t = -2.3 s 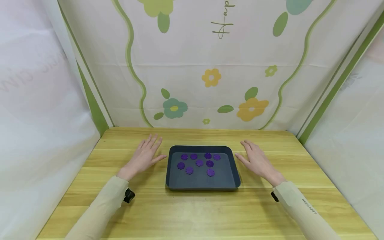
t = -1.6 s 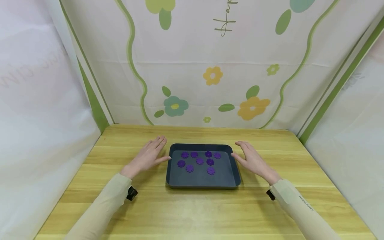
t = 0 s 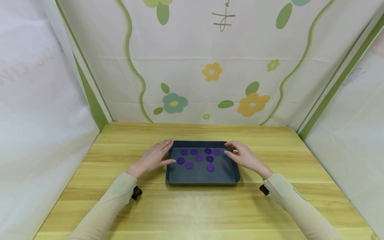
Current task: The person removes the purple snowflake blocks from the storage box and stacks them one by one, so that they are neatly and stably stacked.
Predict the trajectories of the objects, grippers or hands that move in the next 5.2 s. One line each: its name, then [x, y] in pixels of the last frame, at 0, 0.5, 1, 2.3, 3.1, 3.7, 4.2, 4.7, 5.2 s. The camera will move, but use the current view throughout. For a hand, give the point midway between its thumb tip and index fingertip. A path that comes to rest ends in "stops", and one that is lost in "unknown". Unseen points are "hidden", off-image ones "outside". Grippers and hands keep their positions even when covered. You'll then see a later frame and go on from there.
right hand: [225, 150] [221, 153] [219, 158] [214, 167] stops

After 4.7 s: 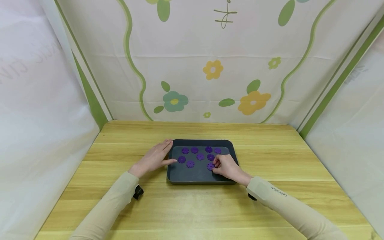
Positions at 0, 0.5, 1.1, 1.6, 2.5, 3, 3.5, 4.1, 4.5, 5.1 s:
purple snowflake block: [211, 167] [211, 166] [212, 165] [216, 160] [232, 154] [238, 153] [243, 154] [248, 157] [251, 159] [252, 160]
right hand: [214, 169] [214, 169] [216, 167] [220, 163] [235, 157] [242, 157] [247, 158] [252, 161] [255, 163] [256, 164]

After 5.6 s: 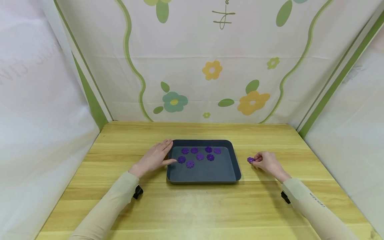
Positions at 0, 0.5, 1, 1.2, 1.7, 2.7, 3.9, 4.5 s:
right hand: [255, 164] [255, 164] [253, 158] [250, 155] [240, 150] [224, 147] [218, 152] [218, 152]

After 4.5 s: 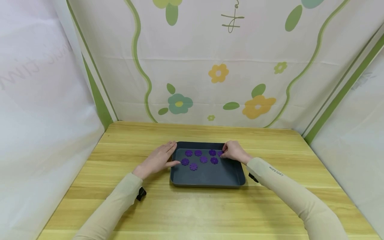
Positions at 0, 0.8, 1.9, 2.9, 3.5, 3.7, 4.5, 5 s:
purple snowflake block: [221, 153] [220, 153] [221, 153] [227, 150] [235, 151] [238, 152] [248, 157] [252, 161]
right hand: [222, 155] [222, 155] [223, 158] [229, 152] [237, 154] [240, 155] [251, 160] [255, 164]

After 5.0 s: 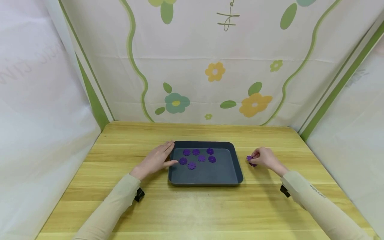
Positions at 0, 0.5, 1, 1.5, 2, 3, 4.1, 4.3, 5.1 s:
right hand: [253, 162] [255, 164] [256, 165] [256, 165] [256, 165] [253, 160] [239, 152] [235, 152] [223, 151]

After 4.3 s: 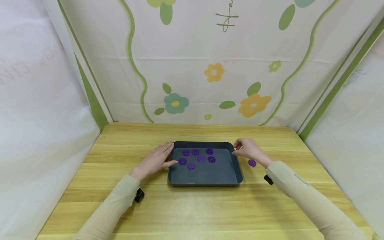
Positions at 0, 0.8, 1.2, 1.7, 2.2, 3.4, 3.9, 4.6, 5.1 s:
right hand: [235, 152] [223, 151] [219, 153] [216, 158] [215, 160] [213, 161] [213, 161] [216, 161] [218, 159]

